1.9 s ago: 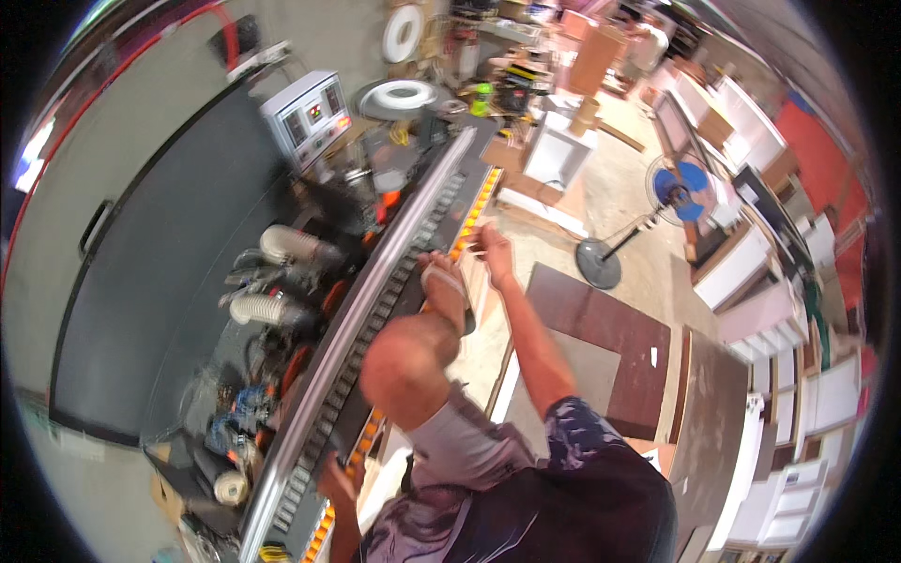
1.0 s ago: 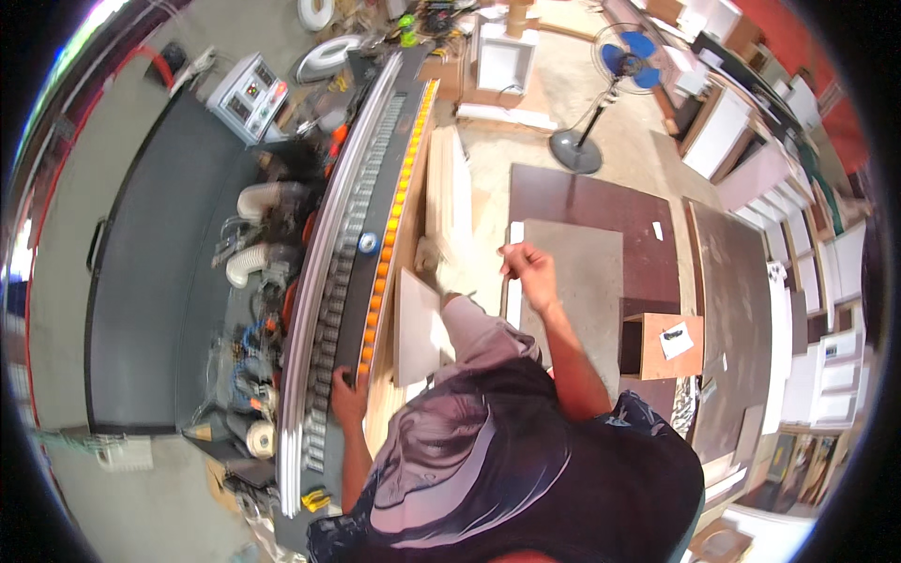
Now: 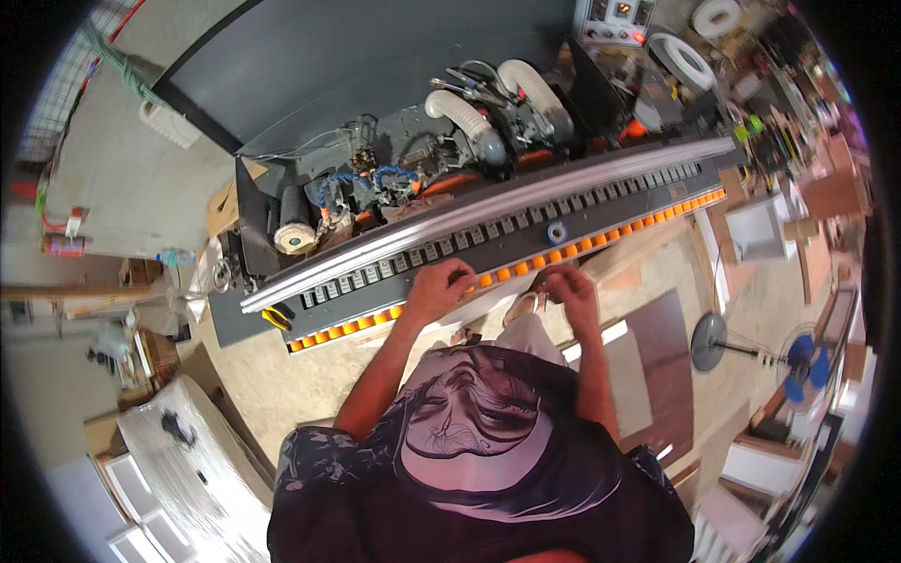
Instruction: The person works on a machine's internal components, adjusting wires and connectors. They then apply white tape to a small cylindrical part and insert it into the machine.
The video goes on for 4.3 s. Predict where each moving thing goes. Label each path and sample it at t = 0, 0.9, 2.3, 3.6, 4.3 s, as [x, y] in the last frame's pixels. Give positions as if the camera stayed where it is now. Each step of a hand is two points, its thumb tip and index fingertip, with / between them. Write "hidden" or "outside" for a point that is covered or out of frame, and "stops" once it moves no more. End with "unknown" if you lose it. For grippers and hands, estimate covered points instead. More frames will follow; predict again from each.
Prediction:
small steel wrench: [538, 297] [489, 186] [369, 147] hidden hidden
left hand: [473, 279]/[467, 280] [444, 208]/[447, 217] [379, 224]/[374, 229] [362, 156]/[361, 139] [377, 179]/[376, 156]
right hand: [553, 278]/[547, 272] [511, 194]/[502, 202] [377, 132]/[379, 133] [382, 151]/[388, 153] [386, 153]/[390, 150]

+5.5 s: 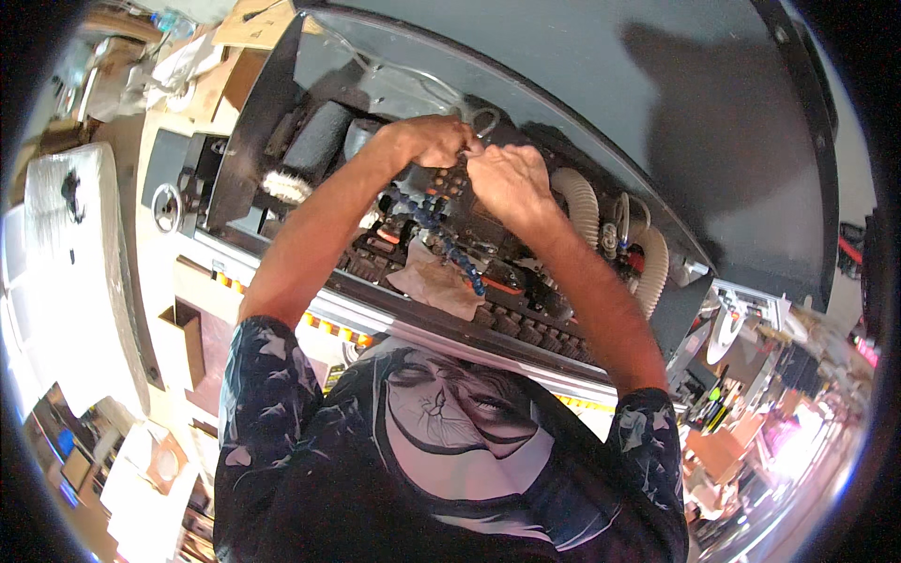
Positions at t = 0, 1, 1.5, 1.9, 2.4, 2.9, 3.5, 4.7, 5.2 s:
left hand: [452, 166]/[473, 156] [447, 159]/[473, 155] [440, 159]/[470, 160] [445, 165]/[480, 166] [443, 162]/[464, 155] [442, 161]/[474, 162] [447, 156]/[459, 146] [452, 163]/[459, 147] [441, 162]/[450, 151]
right hand: [483, 171]/[485, 174] [478, 184]/[482, 182] [500, 195]/[503, 187] [517, 199]/[513, 192] [485, 174]/[488, 174] [511, 199]/[511, 190] [476, 169]/[479, 167] [472, 164]/[475, 163] [444, 160]/[445, 159]

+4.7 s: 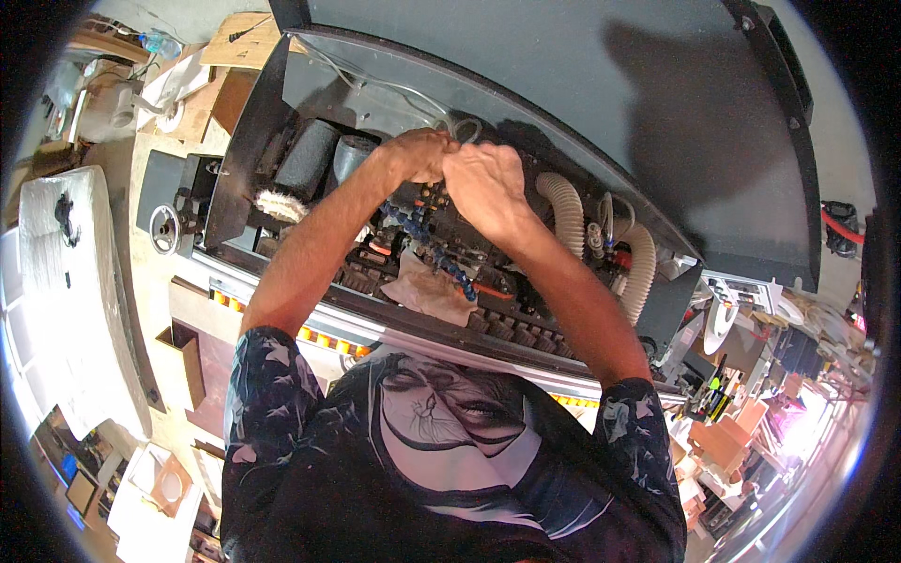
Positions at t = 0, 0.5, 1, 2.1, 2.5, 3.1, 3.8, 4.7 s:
left hand: [439, 174]/[446, 159] [429, 174]/[436, 163] [432, 171]/[452, 177] [436, 170]/[456, 176] [435, 170]/[454, 175] [438, 172]/[455, 177] [429, 176]/[453, 175] [414, 162]/[419, 163]
right hand: [458, 174]/[461, 173] [431, 171]/[432, 170] [486, 214]/[487, 201] [491, 211]/[492, 202] [472, 199]/[471, 190] [489, 217]/[492, 210] [482, 212]/[482, 205] [463, 218]/[480, 190]

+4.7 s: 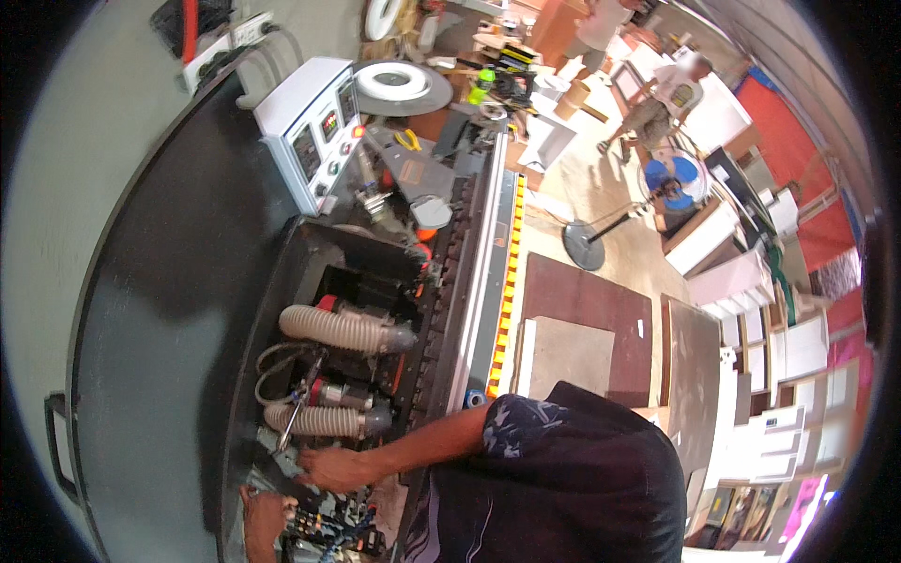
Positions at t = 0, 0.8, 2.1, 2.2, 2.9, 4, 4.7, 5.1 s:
right hand: [323, 483]/[297, 473] [402, 460]/[392, 454] [408, 456]/[400, 449] [407, 456]/[401, 448] [408, 455]/[395, 448] [409, 445]/[393, 444] stops

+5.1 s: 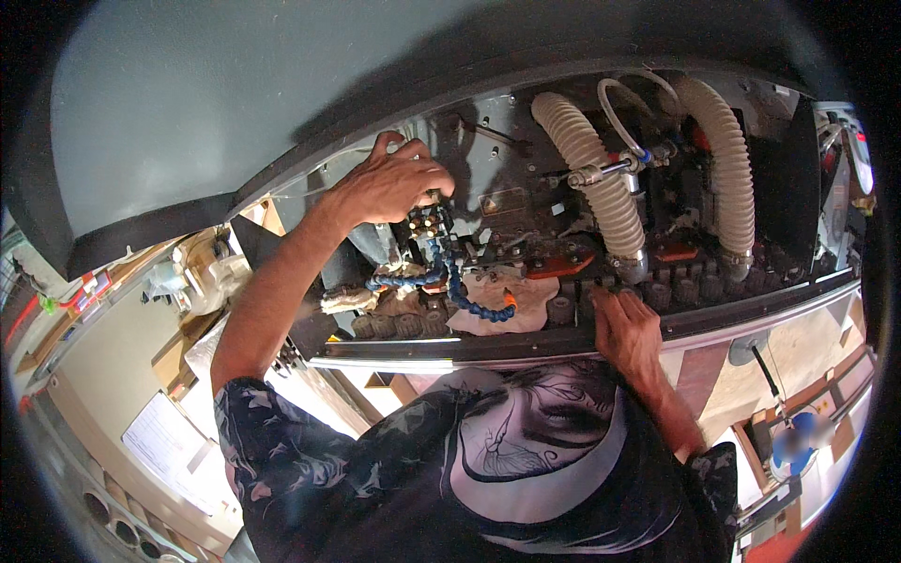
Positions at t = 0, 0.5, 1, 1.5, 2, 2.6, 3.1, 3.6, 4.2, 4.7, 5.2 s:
small cylindrical metal fitting: [432, 197] [432, 198] [433, 199] [432, 196] [445, 178] [461, 412] [475, 511] [526, 459] [523, 402] [546, 405] [528, 397]
blue tape spool cover: hidden hidden hidden hidden hidden hidden hidden hidden [654, 353] [577, 482] [550, 456]
white thread tape spool: hidden hidden hidden hidden hidden hidden hidden hidden [654, 349] [591, 478] [557, 457]
left hand: [425, 201]/[437, 195] [423, 197]/[442, 195] [426, 199]/[435, 196] [420, 196]/[434, 195] [436, 180]/[446, 169] [462, 418]/[433, 408] [467, 502]/[467, 491] [502, 465]/[505, 450] [516, 414]/[527, 389] [562, 423]/[560, 395] [560, 410]/[555, 386]
right hand: [604, 308]/[601, 289] [604, 311]/[599, 291] [606, 312]/[602, 292] [605, 307]/[601, 293] [607, 310]/[601, 295] [533, 399]/[517, 400] [498, 521]/[480, 530] [534, 460]/[532, 445] [648, 336]/[663, 324] [596, 432]/[608, 426] [573, 423]/[591, 399]

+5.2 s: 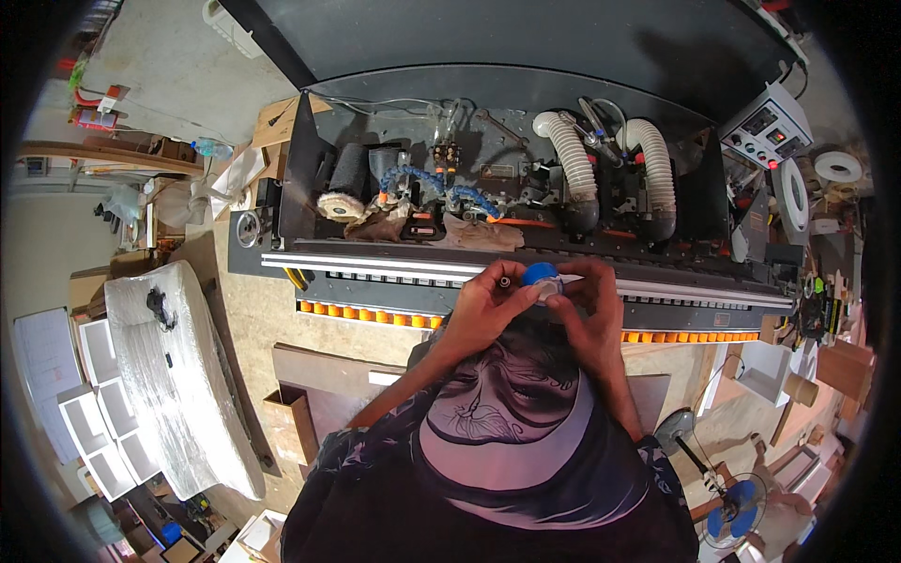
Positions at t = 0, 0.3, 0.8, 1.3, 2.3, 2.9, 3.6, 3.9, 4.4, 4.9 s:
small cylindrical metal fitting: [503, 283] [512, 284] [500, 282] hidden hidden hidden [501, 244] [498, 240] hidden hidden
blue tape spool cover: [542, 277] [550, 284] [539, 275] [544, 269] [491, 286] [444, 296] [447, 294] [449, 294] [453, 291] hidden
white thread tape spool: [546, 289] [550, 299] [537, 288] [542, 256] [522, 277] [549, 254] [566, 244] [580, 247] [567, 257] [569, 252]
left hand: [533, 295]/[528, 277] [536, 302]/[537, 283] [528, 289]/[522, 272] [523, 278]/[523, 254] [489, 295]/[487, 293] [457, 304]/[443, 292] [539, 236]/[536, 235] [538, 231]/[535, 228] [555, 246]/[553, 239] [544, 233]/[534, 228]
right hand: [547, 301]/[565, 270] [564, 304]/[557, 281] [546, 289]/[550, 272] [542, 285]/[564, 258] [525, 299]/[535, 287] [549, 278]/[566, 249] [540, 265]/[581, 234] [546, 263]/[590, 217] [545, 274]/[570, 241] [549, 271]/[577, 255]

